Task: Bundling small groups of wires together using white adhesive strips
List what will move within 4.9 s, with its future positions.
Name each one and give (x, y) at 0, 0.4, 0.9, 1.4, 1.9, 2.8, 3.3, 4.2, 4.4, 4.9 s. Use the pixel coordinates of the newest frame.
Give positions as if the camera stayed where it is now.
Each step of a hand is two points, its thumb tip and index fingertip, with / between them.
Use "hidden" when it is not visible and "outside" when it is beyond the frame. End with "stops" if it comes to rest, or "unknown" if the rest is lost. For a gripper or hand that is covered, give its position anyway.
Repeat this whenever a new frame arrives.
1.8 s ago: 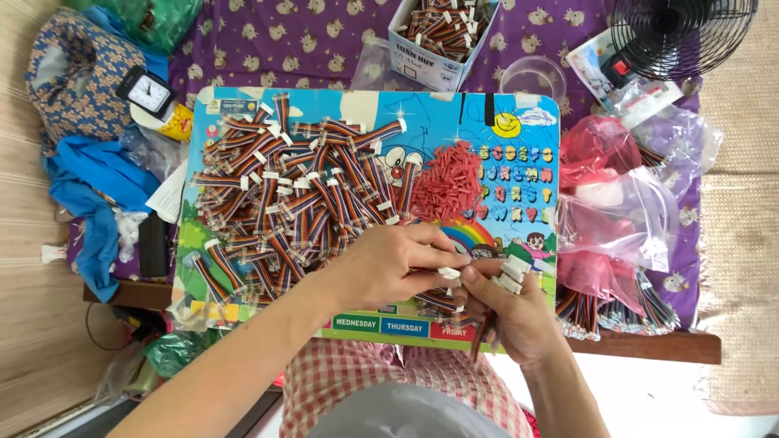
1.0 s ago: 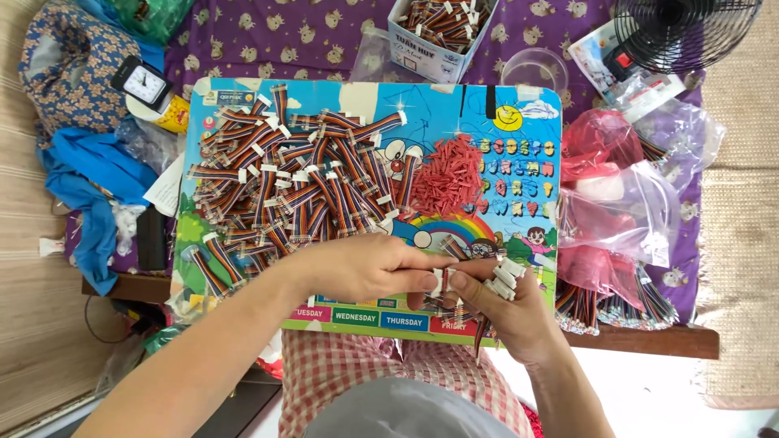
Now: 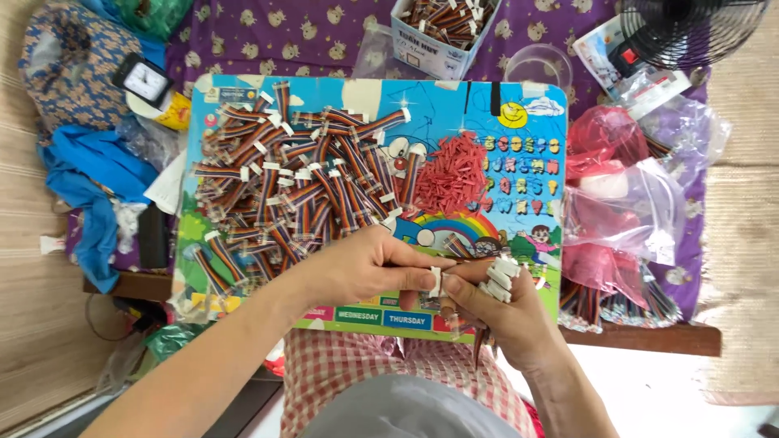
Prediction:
bunch of multicolored ribbon cables: (493, 296) (491, 304) (448, 354) (490, 283) (496, 294) (483, 301) (490, 299) (468, 300) (489, 289) (482, 258)
ribbon cable with white connector: (411, 176) (411, 176) (408, 174) (402, 211) (436, 205) (433, 269) (414, 264) (382, 197) (395, 205) (408, 240)
left hand: (434, 283)/(459, 272) (436, 277)/(452, 281) (425, 211)/(390, 202) (401, 217)/(391, 225) (434, 215)/(431, 222) (446, 281)/(456, 255) (436, 282)/(454, 249) (400, 215)/(389, 204) (393, 210)/(393, 217) (408, 251)/(417, 236)
right hand: (447, 282)/(438, 296) (450, 280)/(439, 293) (444, 303)/(441, 330) (470, 246)/(456, 233) (458, 280)/(455, 272) (459, 273)/(462, 274) (463, 271)/(459, 272) (472, 267)/(460, 274) (460, 269)/(476, 267) (458, 234)/(463, 240)

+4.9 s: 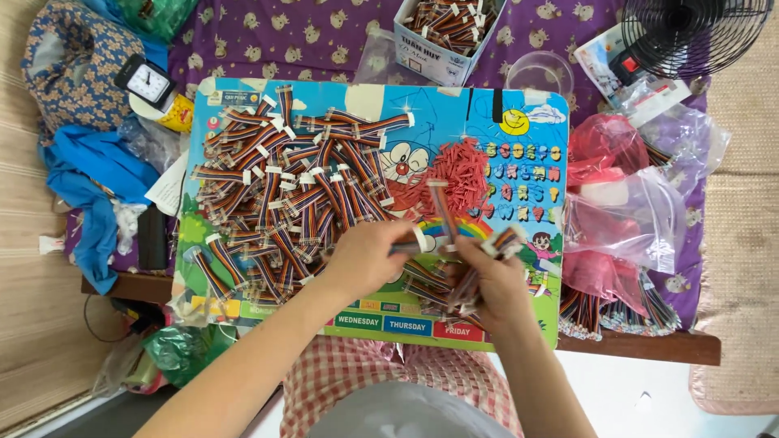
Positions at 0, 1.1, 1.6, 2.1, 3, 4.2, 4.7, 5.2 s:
bunch of multicolored ribbon cables: (482, 264) (506, 286) (495, 293) (497, 289) (492, 295) (493, 303) (483, 308) (479, 306)
ribbon cable with white connector: (408, 246) (440, 292) (436, 289) (436, 291) (434, 293) (420, 299) (421, 302) (412, 293)
left hand: (408, 257)/(417, 242) (426, 290)/(458, 268) (438, 285)/(459, 260) (433, 296)/(467, 251) (433, 294)/(467, 247) (430, 308)/(458, 262) (426, 307)/(444, 285) (431, 299)/(446, 270)
right hand: (458, 240)/(463, 246) (464, 273)/(467, 264) (455, 270)/(460, 279) (455, 270)/(463, 283) (454, 274)/(466, 289) (447, 291)/(451, 296) (435, 303)/(438, 293) (440, 293)/(442, 298)

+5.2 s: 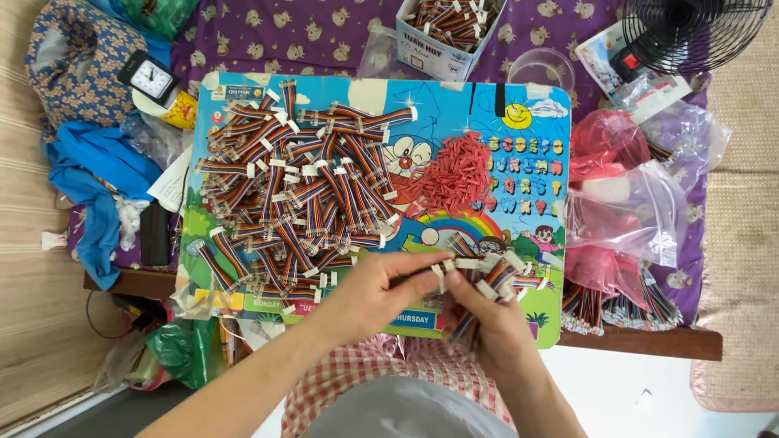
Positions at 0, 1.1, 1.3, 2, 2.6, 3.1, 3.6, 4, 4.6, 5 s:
bunch of multicolored ribbon cables: (486, 290) (483, 255) (480, 256) (515, 241) (529, 241) (498, 235) (491, 223) (530, 266) (521, 275) (497, 267)
ribbon cable with white connector: hidden (414, 201) (411, 208) (419, 193) (415, 170) (417, 182) (431, 191) (417, 183) (428, 198) (432, 199)
left hand: (440, 280)/(454, 253) (430, 214)/(423, 204) (416, 222)/(412, 213) (406, 186)/(414, 189) (400, 174)/(410, 175) (400, 172)/(413, 179) (425, 193)/(437, 194) (404, 188)/(418, 189) (426, 209)/(417, 206) (428, 212)/(424, 202)
right hand: (447, 278)/(449, 283) (447, 240)/(450, 236) (443, 244)/(447, 236) (487, 222)/(491, 217) (504, 221)/(503, 220) (471, 221)/(473, 218) (458, 212)/(463, 209) (494, 255)/(495, 248) (482, 270)/(481, 258) (459, 259)/(459, 251)

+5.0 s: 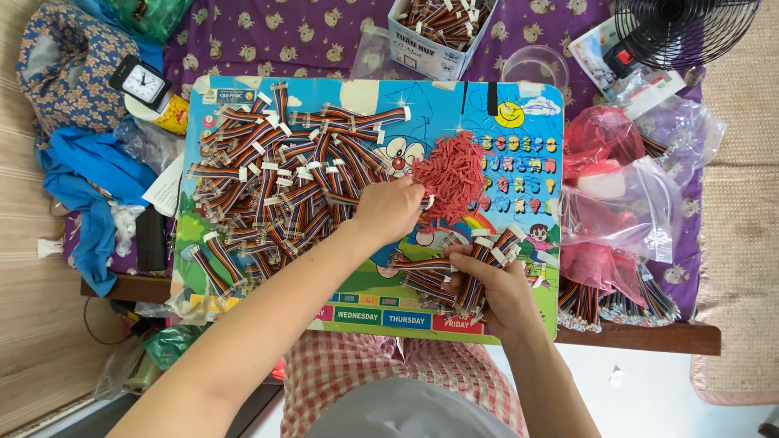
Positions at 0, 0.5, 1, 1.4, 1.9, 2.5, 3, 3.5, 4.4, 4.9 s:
bunch of multicolored ribbon cables: (486, 270) (474, 254) (472, 255) (473, 259) (479, 265) (470, 272) (464, 276) (463, 283) (469, 290) (473, 268)
ribbon cable with white connector: (422, 202) (415, 203) (417, 231) (417, 232) (414, 244) (398, 257) (398, 276) (412, 283) hidden hidden
ribbon cable with white connector: hidden hidden hidden hidden hidden hidden hidden hidden (398, 200) (402, 227)
left hand: (419, 215)/(415, 205) (424, 223)/(421, 216) (432, 241)/(440, 237) (430, 250)/(441, 242) (422, 259)/(430, 239) (423, 265)/(438, 245) (403, 278)/(427, 262) (412, 288)/(428, 273) (379, 199)/(387, 204) (410, 234)/(416, 225)
right hand: (448, 262)/(448, 255) (436, 242)/(437, 238) (436, 241)/(440, 239) (435, 247)/(440, 240) (432, 260)/(441, 239) (432, 263)/(433, 259) (415, 276)/(422, 269) (417, 284)/(418, 268) (443, 274)/(430, 268) (440, 251)/(445, 251)

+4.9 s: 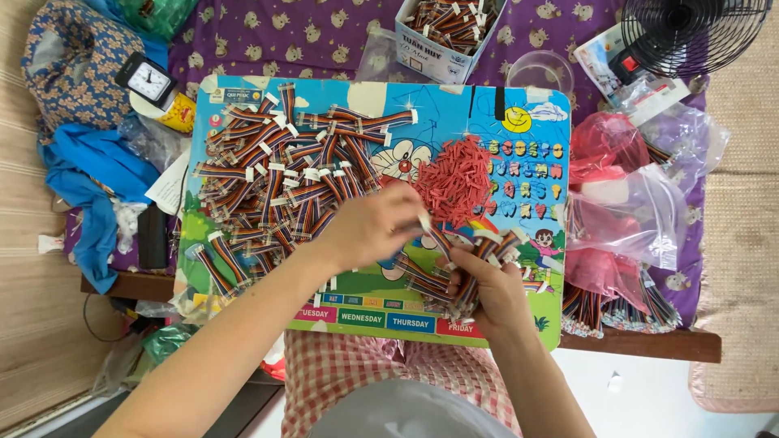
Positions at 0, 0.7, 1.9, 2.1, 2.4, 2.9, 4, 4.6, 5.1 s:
bunch of multicolored ribbon cables: (481, 268) (476, 267) (483, 279) (485, 279) (483, 280) (469, 285) (494, 270) (466, 254) (485, 272)
ribbon cable with white connector: (411, 225) (420, 236) (414, 266) (414, 274) (422, 281) (416, 262) hidden hidden hidden
ribbon cable with white connector: hidden hidden hidden hidden hidden hidden (328, 176) (392, 252) (418, 208)
left hand: (419, 232)/(425, 224) (431, 251)/(438, 238) (431, 276)/(444, 256) (439, 300)/(445, 259) (426, 281)/(444, 264) (431, 271)/(445, 249) (336, 189)/(326, 198) (396, 270)/(407, 258) (426, 227)/(415, 222)
right hand: (448, 250)/(453, 250) (439, 252)/(444, 256) (441, 266)/(443, 277) (445, 270)/(448, 279) (437, 284)/(446, 287) (447, 265)/(439, 269) (464, 248)/(454, 245) (425, 254)/(424, 243) (443, 274)/(451, 273)

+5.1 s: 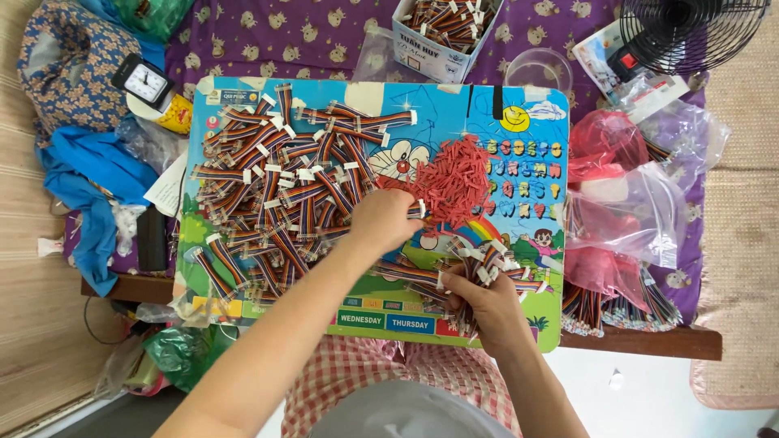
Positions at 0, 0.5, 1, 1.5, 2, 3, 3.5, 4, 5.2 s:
bunch of multicolored ribbon cables: (480, 275) (478, 272) (485, 269) (474, 284) (477, 288) (457, 293) (454, 295) (494, 279) (479, 278)
ribbon cable with white connector: (414, 211) (415, 218) (426, 274) (418, 289) (394, 276) (411, 296) (400, 252) hidden hidden
ribbon cable with white connector: hidden hidden hidden hidden hidden hidden hidden (311, 155) (426, 241)
left hand: (422, 230)/(411, 225) (425, 243)/(424, 234) (422, 276)/(440, 268) (415, 288)/(422, 279) (423, 310)/(448, 248) (413, 301)/(422, 290) (422, 276)/(431, 258) (326, 158)/(315, 162) (427, 251)/(425, 254)
right hand: (438, 277)/(446, 276) (440, 270)/(443, 262) (439, 272)/(446, 260) (435, 282)/(440, 276) (438, 286)/(441, 279) (416, 298)/(420, 297) (421, 295)/(433, 279) (468, 258)/(459, 251) (448, 268)/(445, 268)

